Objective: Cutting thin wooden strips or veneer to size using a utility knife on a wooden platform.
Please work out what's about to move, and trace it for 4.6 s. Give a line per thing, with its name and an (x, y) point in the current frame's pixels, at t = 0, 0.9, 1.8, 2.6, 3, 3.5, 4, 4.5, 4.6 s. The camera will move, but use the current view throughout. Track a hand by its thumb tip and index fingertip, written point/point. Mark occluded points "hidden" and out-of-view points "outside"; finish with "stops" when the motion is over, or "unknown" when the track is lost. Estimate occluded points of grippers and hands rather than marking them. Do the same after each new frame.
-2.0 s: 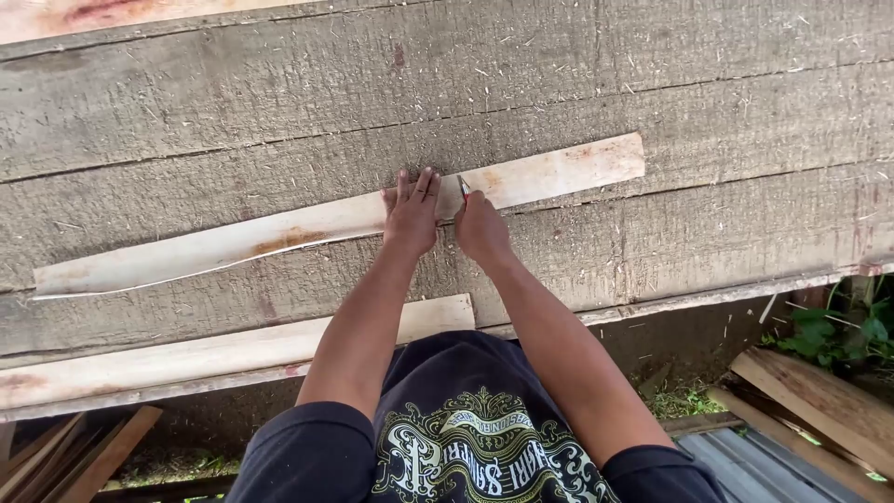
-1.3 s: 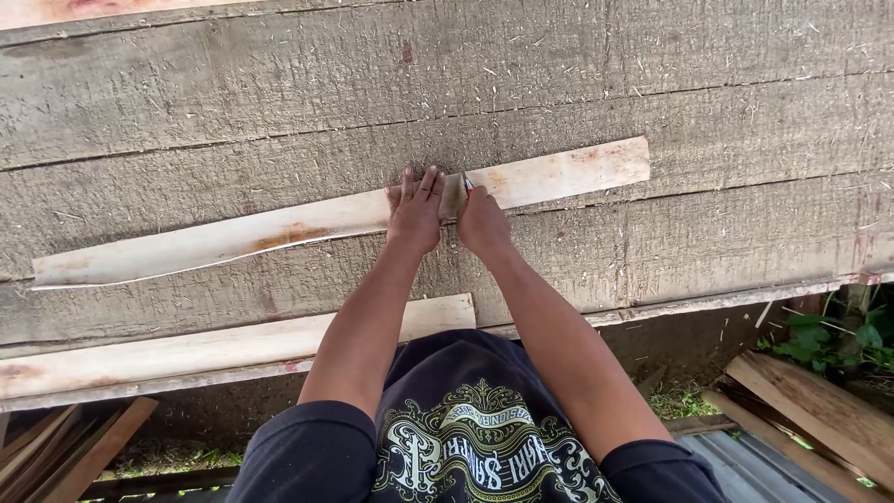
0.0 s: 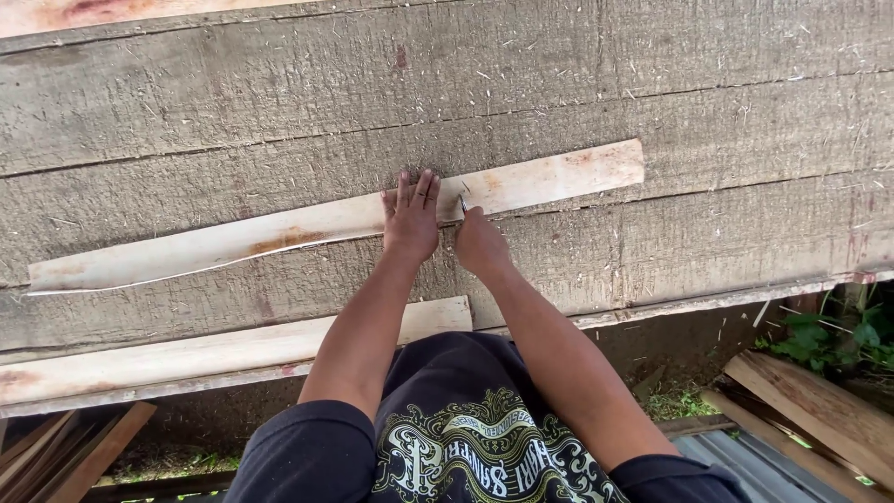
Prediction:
red utility knife: (464, 208) (472, 240) (465, 196) (465, 194) (466, 202) (468, 234) (487, 261) (502, 213) (493, 212)
left hand: (436, 224)/(433, 181) (437, 223)/(434, 181) (440, 229)/(437, 187) (441, 228)/(437, 187) (440, 228)/(437, 186) (437, 224)/(434, 183) (442, 229)/(440, 185) (434, 213)/(427, 200) (438, 219)/(427, 188)
right hand: (466, 231)/(472, 230) (467, 263)/(480, 249) (464, 213)/(471, 215) (464, 212)/(472, 213) (468, 225)/(475, 224) (470, 253)/(473, 251) (481, 265)/(487, 269) (489, 222)/(498, 193) (486, 225)/(491, 191)

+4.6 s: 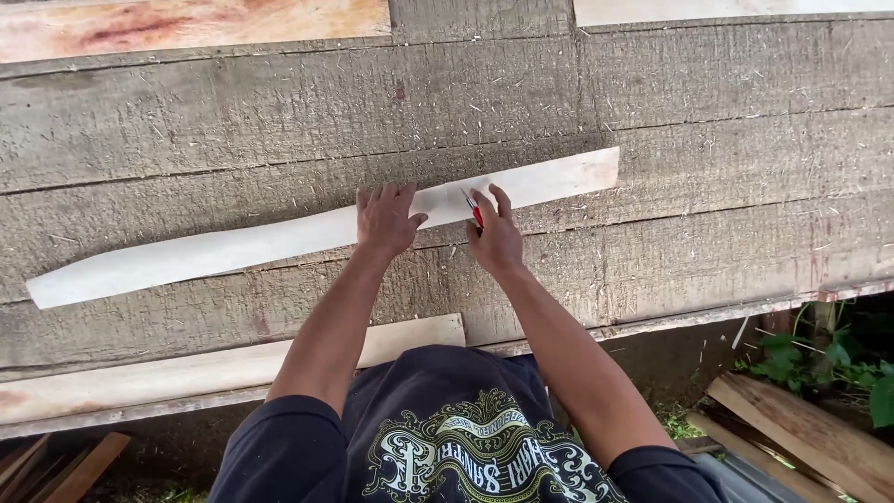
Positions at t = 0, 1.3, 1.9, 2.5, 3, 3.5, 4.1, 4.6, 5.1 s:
red utility knife: (476, 214) (454, 219) (485, 256) (516, 261) (504, 244) (511, 238) (574, 233) (555, 201) (580, 185)
long wavy white veneer strip: (282, 239) (253, 246) (239, 249) (239, 261) (234, 264) (239, 240) stops
short veneer piece: hidden hidden (536, 193) (536, 193) (524, 193) (517, 187) (501, 177) (455, 150) (474, 156)
left hand: (423, 220)/(412, 191) (428, 222)/(436, 192) (437, 225)/(434, 193) (461, 229)/(449, 194) (403, 181)/(408, 175) (435, 200)/(423, 190) (415, 186)/(418, 173) (358, 161)/(348, 149) (371, 180)/(363, 177)
right hand: (469, 226)/(475, 193) (457, 236)/(463, 239) (469, 250)/(477, 258) (525, 235)/(523, 238) (498, 217)/(505, 212) (515, 212)/(518, 210) (576, 212)/(590, 202) (558, 174)/(561, 175) (585, 155)/(578, 158)

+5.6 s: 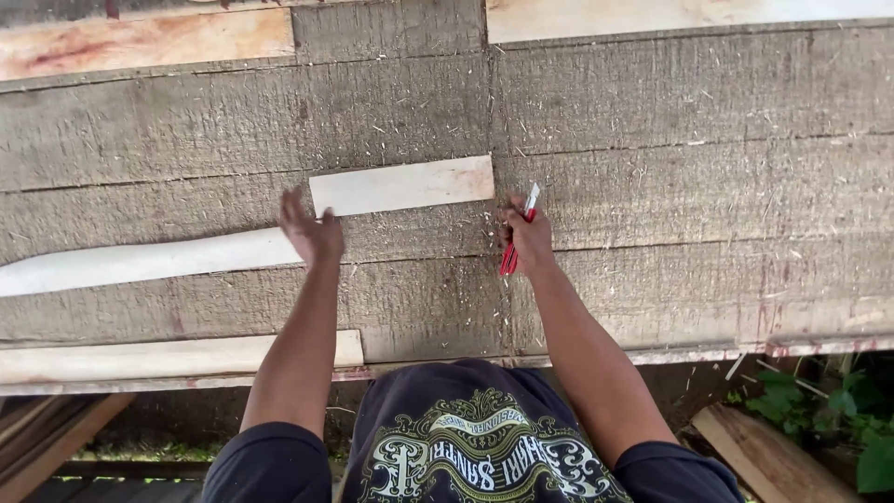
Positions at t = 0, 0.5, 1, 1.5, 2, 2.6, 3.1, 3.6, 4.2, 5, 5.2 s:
red utility knife: (520, 232) (504, 224) (499, 225) (507, 223) (487, 212) (466, 187) (466, 94) (456, 85) (446, 101) (451, 112) (434, 107)
short veneer piece: (402, 186) (388, 194) (396, 200) (404, 182) (381, 179) (370, 159) (360, 85) (348, 62) (343, 52) (351, 61) (345, 70)
left hand: (327, 211)/(300, 190) (385, 213)/(362, 170) (305, 201)/(312, 215) (256, 206)/(288, 205) (277, 184)/(296, 194) (268, 167)/(278, 171) (244, 102)/(267, 102) (240, 89)/(257, 86) (232, 88)/(245, 85) (358, 91)/(346, 43) (382, 92)/(380, 48)
right hand: (509, 212)/(513, 200) (489, 208)/(491, 203) (490, 199)/(487, 202) (504, 192)/(503, 196) (479, 185)/(477, 185) (456, 163)/(457, 156) (455, 78)/(455, 68) (445, 68)/(451, 54) (439, 78)/(447, 63) (439, 96)/(449, 75) (421, 104)/(425, 89)

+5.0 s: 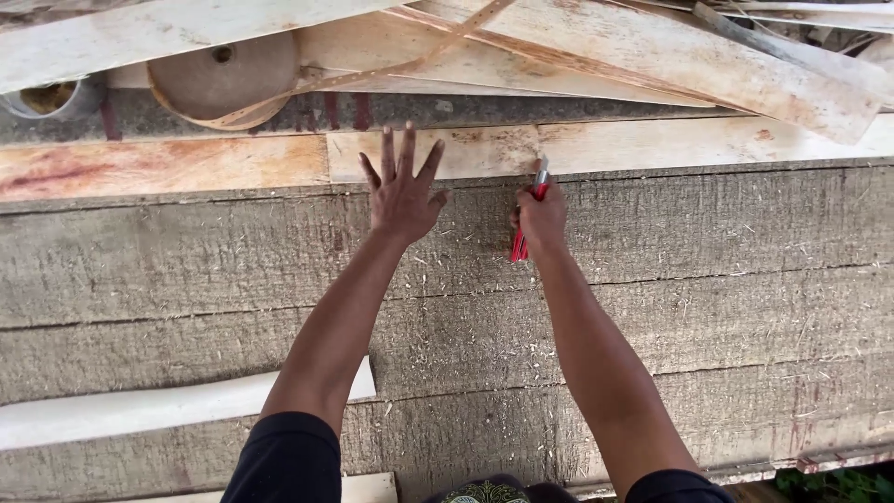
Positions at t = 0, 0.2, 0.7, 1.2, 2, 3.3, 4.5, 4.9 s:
red utility knife: (531, 208) (522, 207) (522, 181) (517, 178) (546, 189) (543, 193) (544, 190) (546, 200)
short veneer piece: (433, 154) (423, 159) (413, 162) (409, 162) (403, 163) (410, 169) stops
left hand: (448, 188)/(440, 141) (470, 189)/(470, 146) (462, 182)/(458, 144) (460, 184)/(458, 146) (453, 182)/(454, 146) (436, 188)/(438, 160) (302, 218)/(274, 204) (322, 225)/(292, 204)
right hand: (522, 194)/(529, 173) (511, 204)/(512, 187) (515, 182)/(525, 142) (510, 184)/(521, 140) (526, 174)/(532, 177) (519, 176)/(537, 188) (516, 169)/(541, 181) (522, 184)/(538, 192)

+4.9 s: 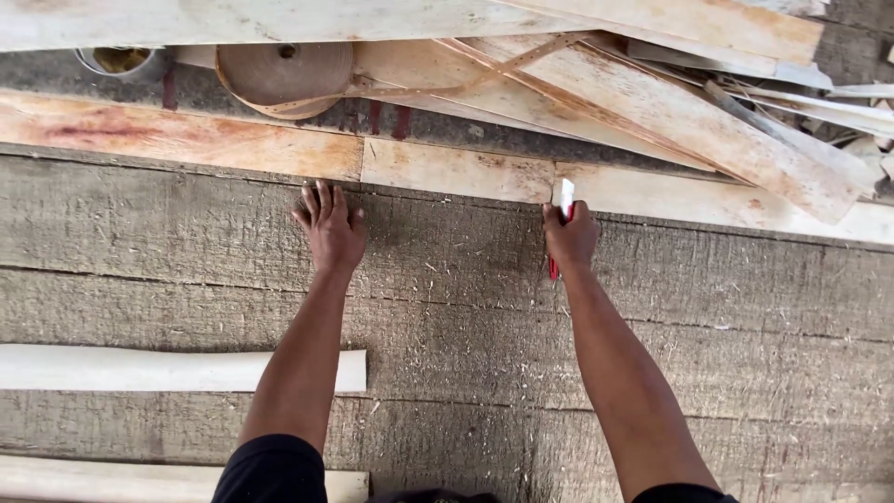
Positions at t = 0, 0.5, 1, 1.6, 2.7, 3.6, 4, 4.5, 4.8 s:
red utility knife: (563, 224) (487, 352) (439, 440) (436, 404) (494, 10) outside (533, 0) (429, 195) (447, 285)
long wavy white veneer strip: (168, 370) (168, 370) (168, 370) (203, 371) outside stops
long tan veneer strip: hidden hidden hidden outside outside outside (553, 52) (454, 208) (476, 275)
left hand: (359, 208)/(338, 184) (372, 370)/(369, 346) (332, 451)/(324, 424) (305, 413)/(310, 370) outside outside (444, 18)/outside (373, 153)/(366, 149) (341, 229)/(336, 215)
right hand: (544, 206)/(556, 216) (474, 340)/(480, 344) (420, 429)/(423, 423) (418, 395)/(436, 373) outside outside (528, 24)/outside (408, 224)/(441, 205) (421, 324)/(459, 273)

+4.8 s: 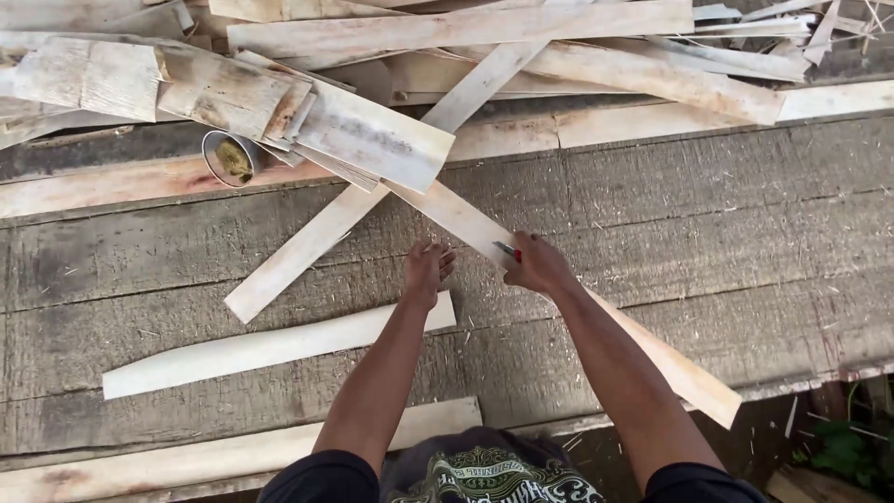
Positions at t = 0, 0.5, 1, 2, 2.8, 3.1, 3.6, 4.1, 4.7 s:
red utility knife: (513, 253) (547, 273) (595, 292) (570, 279) (595, 277) (577, 264) (573, 262) (581, 263) (579, 285)
long tan veneer strip: (524, 261) (552, 279) (531, 298) (548, 279) (555, 254) (558, 250) (565, 255) (558, 249) (554, 256)
left hand: (439, 242)/(428, 241) (483, 255)/(470, 256) (486, 304)/(486, 310) (487, 300)/(478, 268) (479, 283)/(467, 250) (475, 292)/(468, 252) (471, 288)/(469, 261) (478, 290)/(467, 273) (469, 291)/(457, 254)
right hand: (506, 280)/(517, 245) (547, 298)/(550, 258) (599, 303)/(587, 280) (579, 286)/(566, 256) (583, 271)/(573, 237) (581, 271)/(574, 239) (572, 263)/(570, 230) (575, 265)/(581, 262) (582, 259)/(581, 263)

